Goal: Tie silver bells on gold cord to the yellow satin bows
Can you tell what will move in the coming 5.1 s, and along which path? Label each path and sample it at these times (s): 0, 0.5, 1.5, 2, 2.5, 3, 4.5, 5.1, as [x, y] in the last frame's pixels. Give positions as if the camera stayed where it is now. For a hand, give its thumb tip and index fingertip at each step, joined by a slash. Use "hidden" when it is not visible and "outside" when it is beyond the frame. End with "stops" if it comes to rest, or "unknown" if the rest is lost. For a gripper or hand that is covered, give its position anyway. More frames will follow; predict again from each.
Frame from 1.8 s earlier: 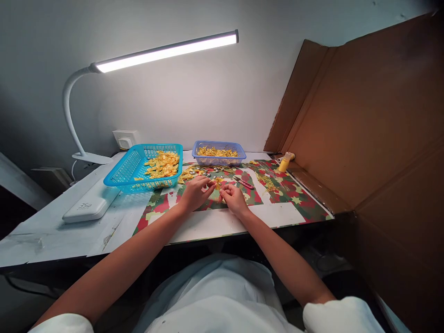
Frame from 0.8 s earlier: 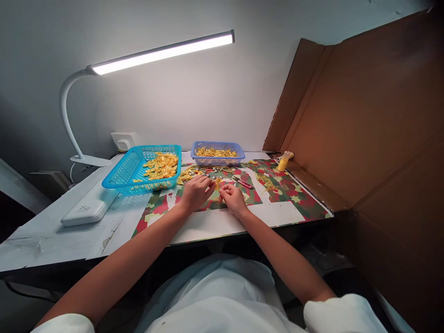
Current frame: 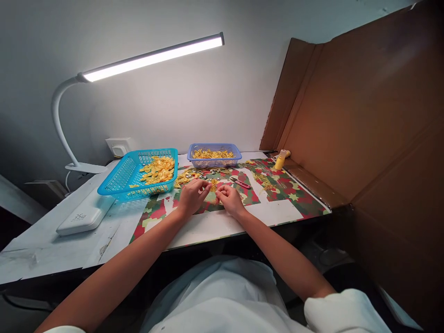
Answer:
yellow satin bow with gold cord: [214, 186] [213, 186] [215, 186] [214, 185] [212, 185] [213, 197] stops
left hand: [210, 186]/[208, 190] [210, 186]/[208, 191] [213, 187]/[211, 191] [214, 186]/[213, 190] [212, 186]/[208, 194] [214, 196]/[211, 200] [214, 196]/[208, 201] [211, 197]/[206, 202]
right hand: [214, 191]/[217, 194] [215, 191]/[218, 194] [212, 188]/[216, 192] [213, 190]/[214, 191] [219, 185]/[219, 186] [211, 196]/[213, 196] [214, 167]/[218, 170] [212, 168]/[217, 171]

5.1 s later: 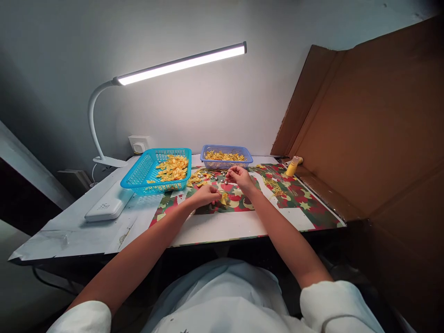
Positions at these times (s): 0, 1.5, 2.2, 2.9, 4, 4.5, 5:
yellow satin bow with gold cord: [224, 198] [217, 203] [213, 195] stops
small silver bell: [228, 176] [224, 181] [220, 180] [221, 184] stops
left hand: [222, 197]/[216, 202] [220, 198]/[217, 200] [217, 177]/[215, 188] [223, 187]/[223, 189] [220, 188]/[217, 188] [217, 186]/[215, 188] [217, 188]/[215, 193]
right hand: [225, 169]/[229, 172] [224, 178]/[226, 181] [219, 180]/[221, 182] [218, 184]/[220, 187] stops

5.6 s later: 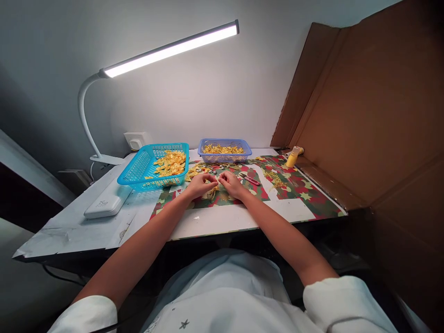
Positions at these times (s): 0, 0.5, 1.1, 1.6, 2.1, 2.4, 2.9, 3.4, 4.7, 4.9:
yellow satin bow with gold cord: [212, 191] [212, 192] [213, 190] [215, 192] [216, 190] [221, 189] [215, 194] [215, 196] [213, 189] [214, 189]
right hand: [219, 178]/[221, 181] [219, 178]/[221, 181] [217, 185]/[223, 189] [221, 187]/[220, 189] [218, 189]/[219, 189] [222, 184]/[222, 187] [222, 180]/[222, 182] [221, 180]/[221, 182] [217, 178]/[217, 179] [216, 182]/[218, 183]

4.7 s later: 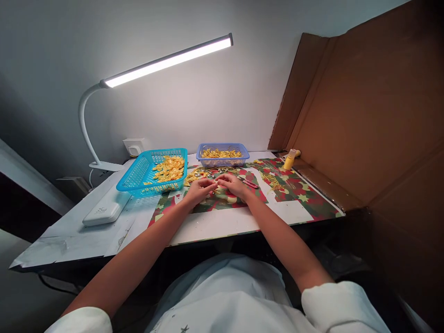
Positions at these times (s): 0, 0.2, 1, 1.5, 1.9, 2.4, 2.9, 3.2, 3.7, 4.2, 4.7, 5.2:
yellow satin bow with gold cord: [212, 193] [212, 193] [212, 192] [212, 191] [212, 190] [212, 191] [212, 190] [212, 190] [212, 190] [212, 190] [209, 185] [206, 184]
left hand: [219, 185]/[217, 188] [219, 185]/[216, 189] [217, 186]/[214, 184] [214, 185]/[214, 184] [211, 186]/[214, 187] [210, 186]/[212, 188] [210, 185]/[211, 188] [209, 185]/[211, 187] [209, 186]/[210, 191] [208, 185]/[210, 189] [208, 182]/[211, 185] [208, 181]/[209, 182]

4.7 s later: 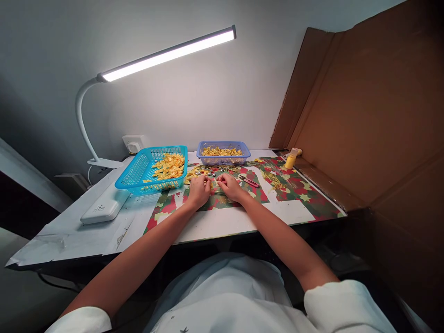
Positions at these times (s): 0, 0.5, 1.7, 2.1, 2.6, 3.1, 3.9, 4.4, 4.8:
yellow satin bow with gold cord: [210, 184] [207, 183] [211, 186] [215, 183] [217, 184] [214, 184] [201, 181] stops
left hand: [209, 181]/[211, 183] [209, 180]/[210, 181] [213, 179]/[207, 177] [212, 178]/[206, 177] [211, 177]/[207, 177] [210, 178]/[208, 178] [207, 177]/[208, 180] [206, 179]/[203, 179] [208, 181]/[205, 182]
right hand: [218, 182]/[219, 183] [218, 181]/[220, 183] [216, 182]/[220, 184] [219, 182]/[220, 184] [222, 183]/[221, 184] [220, 184]/[221, 185] [219, 179]/[221, 175] [214, 193]/[212, 195] [213, 188]/[217, 185]

